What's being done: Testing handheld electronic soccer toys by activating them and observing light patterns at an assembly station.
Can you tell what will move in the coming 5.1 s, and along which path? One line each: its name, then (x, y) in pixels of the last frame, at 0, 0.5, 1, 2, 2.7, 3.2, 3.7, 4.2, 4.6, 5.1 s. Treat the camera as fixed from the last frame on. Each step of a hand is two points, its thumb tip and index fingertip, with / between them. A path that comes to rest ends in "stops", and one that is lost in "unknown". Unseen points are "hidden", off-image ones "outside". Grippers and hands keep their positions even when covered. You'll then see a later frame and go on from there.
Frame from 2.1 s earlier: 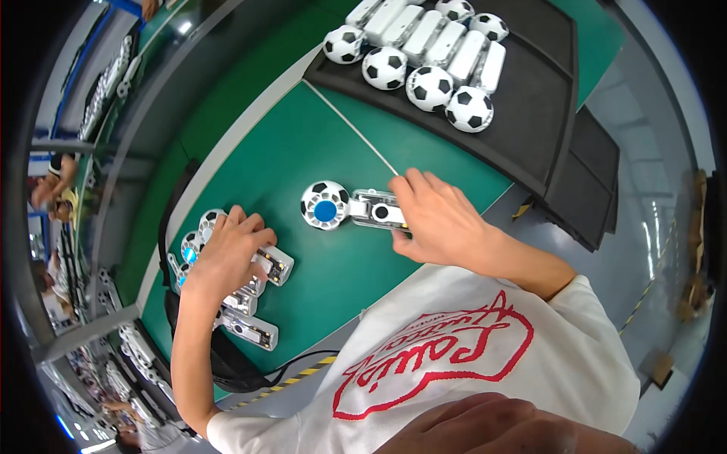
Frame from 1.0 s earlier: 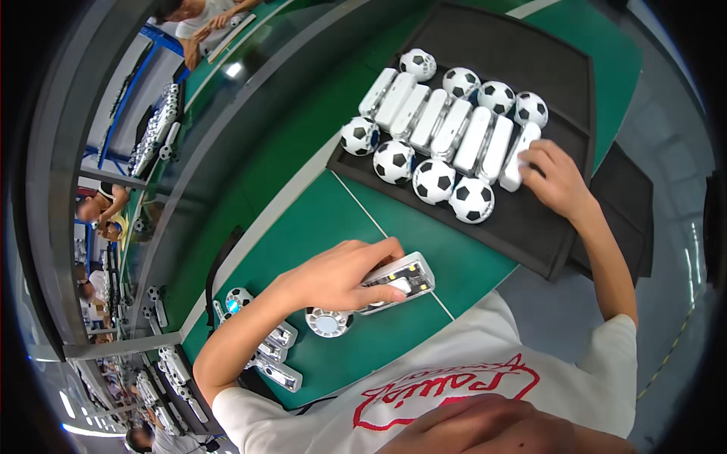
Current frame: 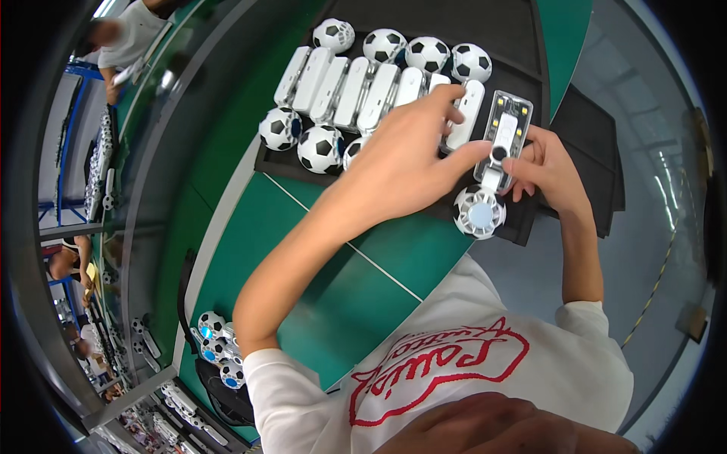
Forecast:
soccer ball fan toy with white handle: (496, 159) (501, 142) stops
soccer ball fan toy with white handle: (216, 328) (216, 328) (216, 328) (245, 325) (580, 135) (546, 163) (536, 146) (533, 132) (548, 106) (521, 119)
soccer ball fan toy with white handle: (217, 351) (217, 351) (240, 364) (243, 342) (277, 263) (438, 275) (477, 259) (499, 236) (497, 214) (497, 211)
left hand: (479, 151)/(460, 100) (265, 276)/(254, 247) (245, 378)/(243, 361) (257, 347)/(236, 332) (305, 275)/(256, 239) (426, 286)/(438, 240) (480, 287)/(480, 230) (508, 261)/(516, 200) (504, 241)/(508, 182) (505, 240)/(507, 185)
right hand: (504, 163)/(496, 143) (519, 113)/(517, 112) (531, 45)/(540, 78) (273, 322)/(266, 325) (604, 76)/(558, 77) (537, 119)/(516, 133) (539, 108)/(513, 118) (526, 94)/(511, 100) (547, 123)/(537, 90) (539, 158)/(518, 132)

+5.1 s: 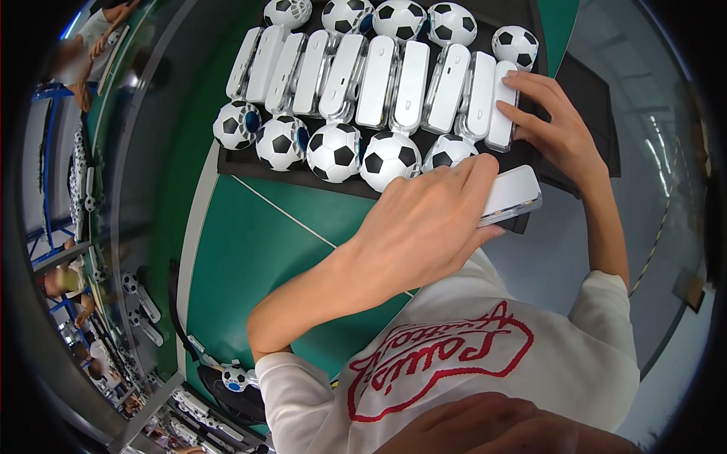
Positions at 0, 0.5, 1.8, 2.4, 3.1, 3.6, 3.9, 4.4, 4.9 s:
soccer ball fan toy with white handle: (504, 92) (518, 113) stops
soccer ball fan toy with white handle: (477, 204) (489, 201) (524, 161) (525, 156) (527, 175) stops
soccer ball fan toy with white handle: (145, 326) (145, 326) (145, 326) (145, 326) (145, 326) (145, 326) (151, 241) (153, 205) (149, 149)
soccer ball fan toy with white handle: (141, 296) (141, 296) (141, 296) (141, 296) (141, 296) (141, 296) (141, 296) (157, 191) (144, 156)
left hand: (487, 232)/(488, 173) (503, 232)/(494, 171) (410, 320)/(416, 294) (437, 288)/(435, 279) (425, 301)/(425, 291) (166, 269)/(142, 277) (151, 243)/(152, 252) (162, 205)/(144, 214) (152, 189)/(136, 195)
right hand: (526, 133)/(501, 106) (546, 128)/(544, 118) (530, 89)/(550, 127) (566, 90)/(564, 119) (559, 23)/(549, 22) (572, 27)/(558, 29) (571, 34)/(559, 38) (562, 36)/(550, 42) (630, 84)/(614, 70)

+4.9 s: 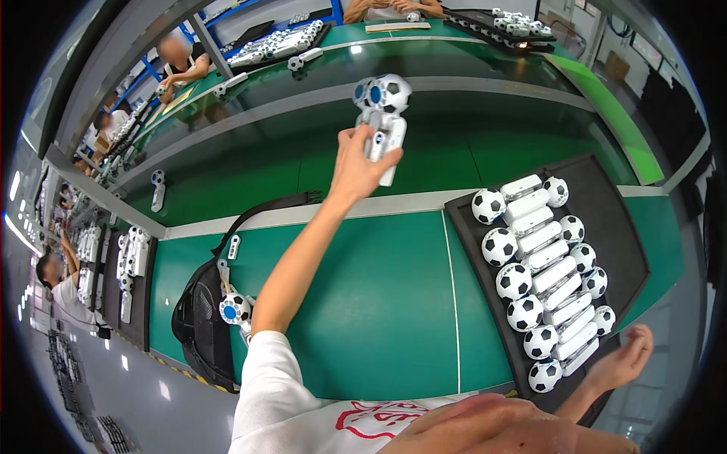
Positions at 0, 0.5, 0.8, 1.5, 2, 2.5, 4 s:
soccer ball fan toy with white handle: (367, 117) (450, 197) (455, 211) (448, 214) stops
soccer ball fan toy with white handle: (389, 125) (468, 229) (477, 244) (467, 249) (465, 251) (463, 250) (459, 257)
left hand: (399, 156)/(375, 137) (466, 267)/(459, 229) (464, 280)/(465, 238) (440, 242)/(444, 210) (443, 239)/(444, 208) (446, 241)/(447, 206) (440, 241)/(446, 197)
right hand: (641, 338)/(638, 329) (448, 263)/(474, 230) (456, 268)/(474, 243) (456, 264)/(467, 242) (449, 273)/(470, 241) (449, 274)/(468, 243) (442, 281)/(465, 245)

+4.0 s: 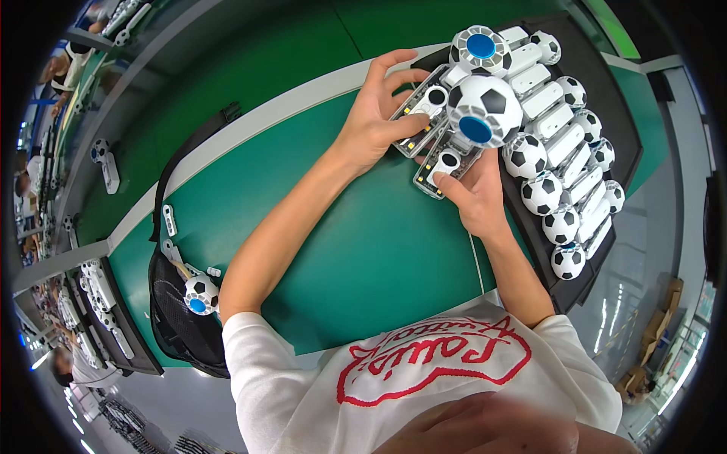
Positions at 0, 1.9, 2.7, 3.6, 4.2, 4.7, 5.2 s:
soccer ball fan toy with white handle: (444, 93) hidden (493, 256) (492, 247) (611, 199) (602, 56) (564, 38)
soccer ball fan toy with white handle: (463, 142) (526, 232) (463, 136) (465, 156) (609, 133) (615, 48) (575, 34)
right hand: (438, 172)/(457, 119) (545, 223)/(519, 151) (499, 152)/(488, 134) (515, 175)/(462, 164) (645, 155)/(597, 120) (612, 33)/(606, 35) (560, 15)/(564, 26)

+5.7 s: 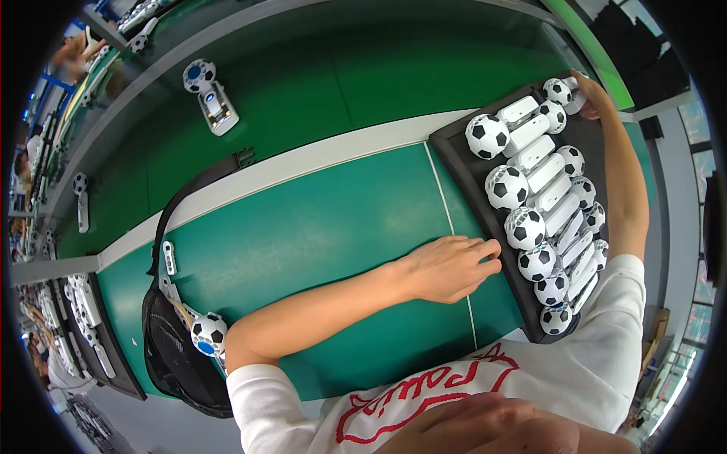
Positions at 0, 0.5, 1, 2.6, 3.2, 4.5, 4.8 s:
soccer ball fan toy with white handle: (211, 98) (211, 98) (244, 76) (370, 263) (339, 225) stops
left hand: (477, 278)/(485, 269) (483, 275)/(488, 266) (507, 263)/(516, 253) (467, 218)/(477, 203) (469, 182)/(480, 190) (467, 184)/(481, 183) (469, 189)/(482, 188)
right hand: (572, 70)/(580, 95) (409, 13)/(420, 4) (269, 74)/(289, 59) (418, 200)/(406, 173) (411, 197)/(381, 151) (415, 189)/(385, 146) (414, 193)/(386, 143)

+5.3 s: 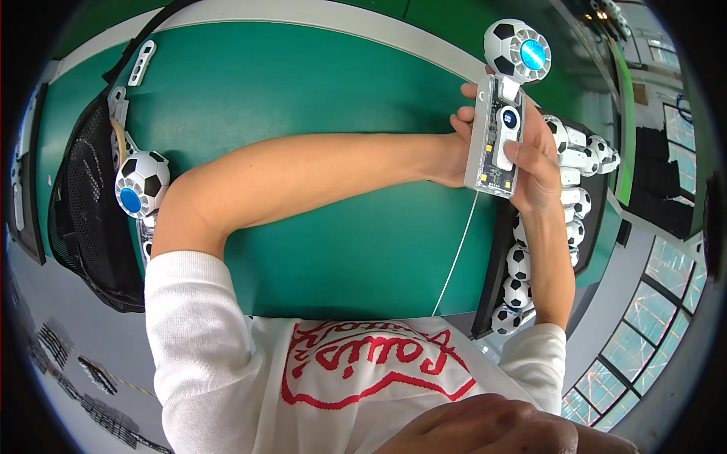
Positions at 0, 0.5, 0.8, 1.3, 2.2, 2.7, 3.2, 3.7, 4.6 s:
soccer ball fan toy with white handle: (503, 112) (504, 112) (504, 111) (504, 112) (577, 119) (620, 212) (617, 177) (594, 177) (590, 169)
left hand: (531, 157)/(526, 167) (529, 160)/(525, 169) (528, 161)/(524, 168) (528, 161)/(524, 170) (520, 155)/(517, 178) (518, 157)/(514, 183) (518, 159)/(513, 186) (518, 159)/(513, 186) (517, 170)/(507, 194)
right hand: (509, 143)/(485, 80) (508, 141)/(485, 73) (508, 140)/(486, 73) (510, 140)/(487, 74) (587, 131)/(564, 100) (626, 210)/(628, 210) (616, 182)/(632, 185) (593, 188)/(599, 184) (598, 175)/(589, 174)

